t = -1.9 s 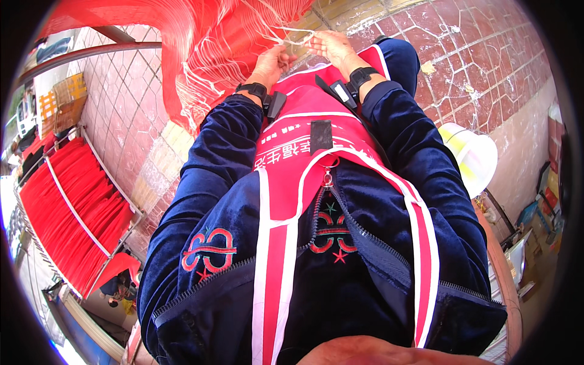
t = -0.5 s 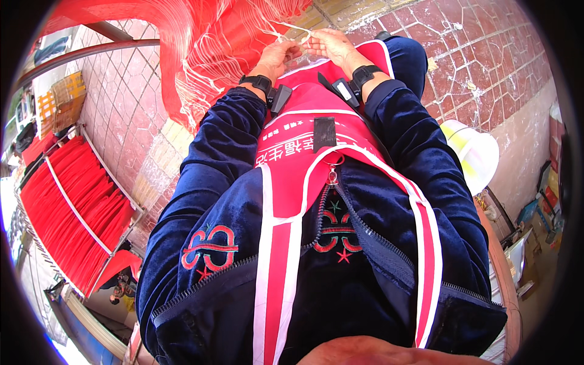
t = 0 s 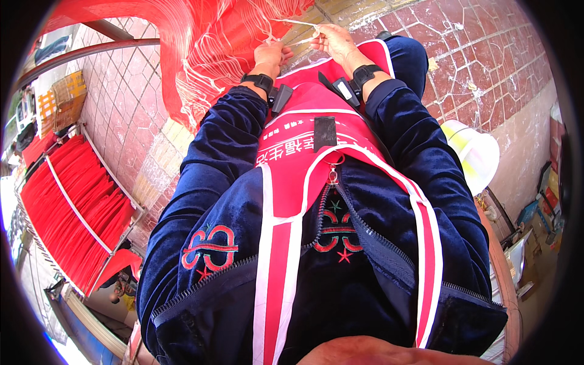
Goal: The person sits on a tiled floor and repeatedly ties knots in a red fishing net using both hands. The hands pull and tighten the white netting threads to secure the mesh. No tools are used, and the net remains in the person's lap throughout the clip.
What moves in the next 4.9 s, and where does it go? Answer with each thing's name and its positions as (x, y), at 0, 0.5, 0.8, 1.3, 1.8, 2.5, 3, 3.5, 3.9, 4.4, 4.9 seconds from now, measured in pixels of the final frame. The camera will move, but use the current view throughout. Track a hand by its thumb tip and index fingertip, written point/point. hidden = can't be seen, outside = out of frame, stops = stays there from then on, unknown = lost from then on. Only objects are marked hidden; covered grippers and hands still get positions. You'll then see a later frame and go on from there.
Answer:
left hand: (282, 42)/(284, 44) (278, 47)/(280, 50) (294, 50)/(294, 55) (299, 48)/(299, 49) (301, 47)/(302, 47) (302, 45)/(305, 45) (305, 43)/(304, 45) (287, 57)/(288, 61) (290, 47)/(299, 51) (300, 40)/(311, 45) (302, 39)/(312, 41)
right hand: (319, 27)/(317, 30) (321, 20)/(316, 22) (311, 29)/(309, 31) (316, 36)/(318, 36) (317, 40)/(317, 37) (308, 42)/(309, 43) (309, 43)/(312, 44) (316, 28)/(314, 31) (323, 38)/(324, 36) (303, 49)/(304, 51) (303, 46)/(304, 49)

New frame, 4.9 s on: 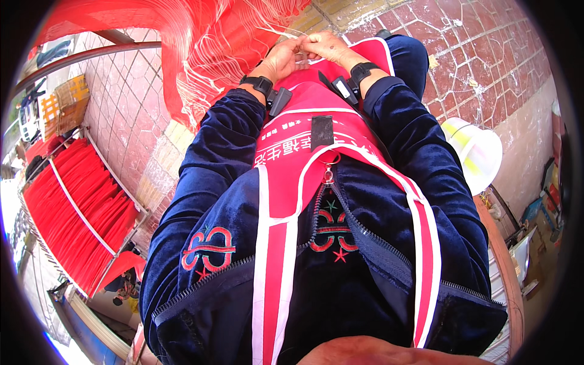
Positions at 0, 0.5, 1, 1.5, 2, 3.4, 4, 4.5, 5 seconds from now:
left hand: (300, 39)/(311, 41) (294, 45)/(296, 48) (277, 58)/(281, 62) (304, 50)/(305, 55) (299, 61)/(300, 64) (296, 54)/(298, 57) (277, 65)/(277, 65) (264, 59)/(267, 57) (283, 51)/(285, 52)
right hand: (302, 46)/(303, 49) (310, 36)/(308, 39) (316, 22)/(312, 25) (312, 42)/(315, 37) (308, 41)/(310, 45) (312, 35)/(308, 38) (318, 41)/(317, 41) (313, 44)/(313, 45) (308, 43)/(309, 42)

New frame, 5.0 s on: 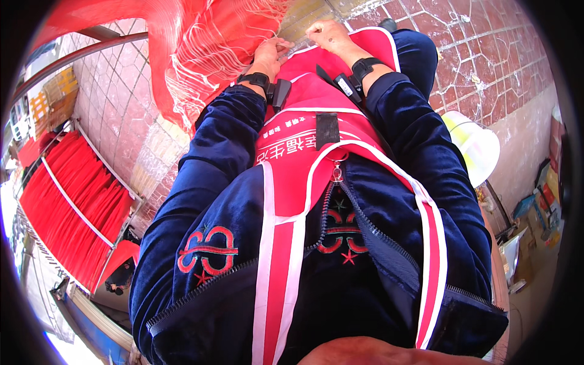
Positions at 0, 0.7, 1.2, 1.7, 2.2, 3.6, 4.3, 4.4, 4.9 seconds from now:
left hand: (281, 39)/(284, 40) (282, 37)/(293, 39) (273, 36)/(283, 37) (266, 36)/(273, 36) (266, 37)/(271, 34) (290, 40)/(277, 30) (288, 45)/(285, 34) (286, 45)/(282, 33) (291, 45)/(288, 32)
right hand: (309, 33)/(309, 31) (287, 39)/(291, 43) (299, 24)/(296, 24) (308, 16)/(305, 18) (308, 20)/(305, 18) (295, 35)/(293, 35) (307, 24)/(305, 22) (313, 19)/(310, 16) (303, 32)/(306, 32)

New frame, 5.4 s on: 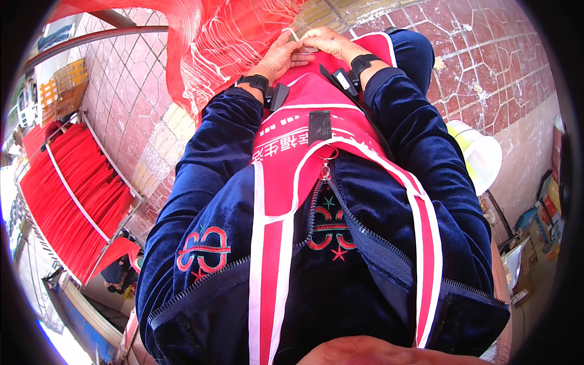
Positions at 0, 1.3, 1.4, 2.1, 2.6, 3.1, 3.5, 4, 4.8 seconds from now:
left hand: (300, 43)/(302, 35) (290, 38)/(297, 39) (291, 38)/(299, 40) (307, 42)/(311, 48) (302, 39)/(307, 40) (306, 41)/(306, 42) (306, 42)/(305, 46) (308, 47)/(310, 50) (298, 42)/(301, 43)
right hand: (301, 42)/(300, 44) (303, 42)/(302, 40) (304, 42)/(303, 42) (314, 44)/(310, 39) (314, 40)/(313, 42) (309, 40)/(309, 43) (310, 40)/(309, 42) (304, 40)/(306, 43) (304, 39)/(304, 42)

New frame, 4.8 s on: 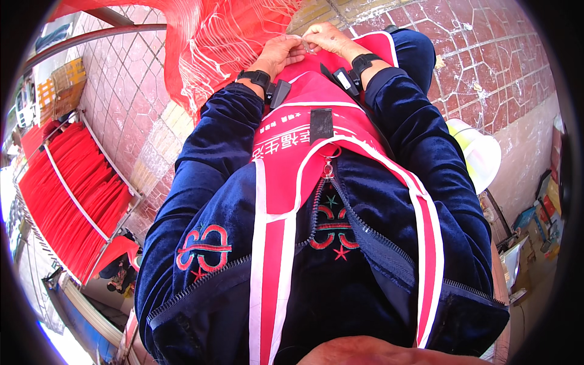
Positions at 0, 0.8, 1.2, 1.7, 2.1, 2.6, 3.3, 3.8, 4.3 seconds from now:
left hand: (298, 40)/(301, 41) (299, 40)/(301, 43) (291, 50)/(293, 54) (294, 38)/(298, 53) (293, 36)/(301, 41) (282, 30)/(289, 31) (284, 30)/(290, 31) (296, 38)/(302, 39) (299, 38)/(303, 36)
right hand: (304, 37)/(304, 40) (306, 30)/(304, 34) (311, 24)/(309, 27) (310, 25)/(306, 29) (309, 26)/(305, 29) (310, 24)/(308, 28) (312, 21)/(308, 25) (306, 34)/(303, 36) (303, 37)/(305, 41)

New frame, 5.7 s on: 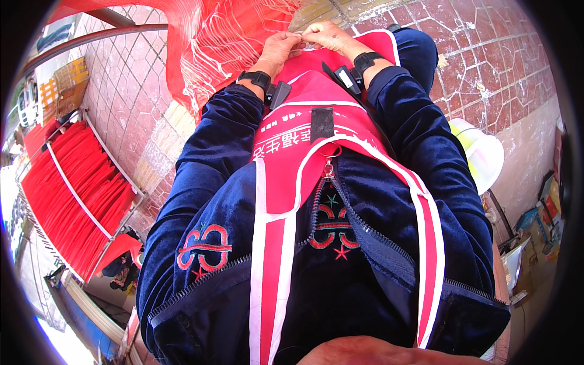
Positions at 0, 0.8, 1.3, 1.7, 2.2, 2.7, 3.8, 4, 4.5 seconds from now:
left hand: (298, 36)/(300, 38) (302, 39)/(302, 41) (302, 51)/(300, 54) (294, 57)/(287, 55) (295, 58)/(289, 54) (299, 55)/(293, 54) (302, 31)/(306, 37) (300, 28)/(306, 33) (302, 25)/(306, 29)
right hand: (302, 36)/(303, 38) (305, 34)/(305, 37) (313, 21)/(310, 25) (313, 20)/(312, 22) (313, 17)/(310, 20) (313, 26)/(313, 25) (317, 27)/(309, 13) (319, 28)/(311, 14) (313, 31)/(304, 16)

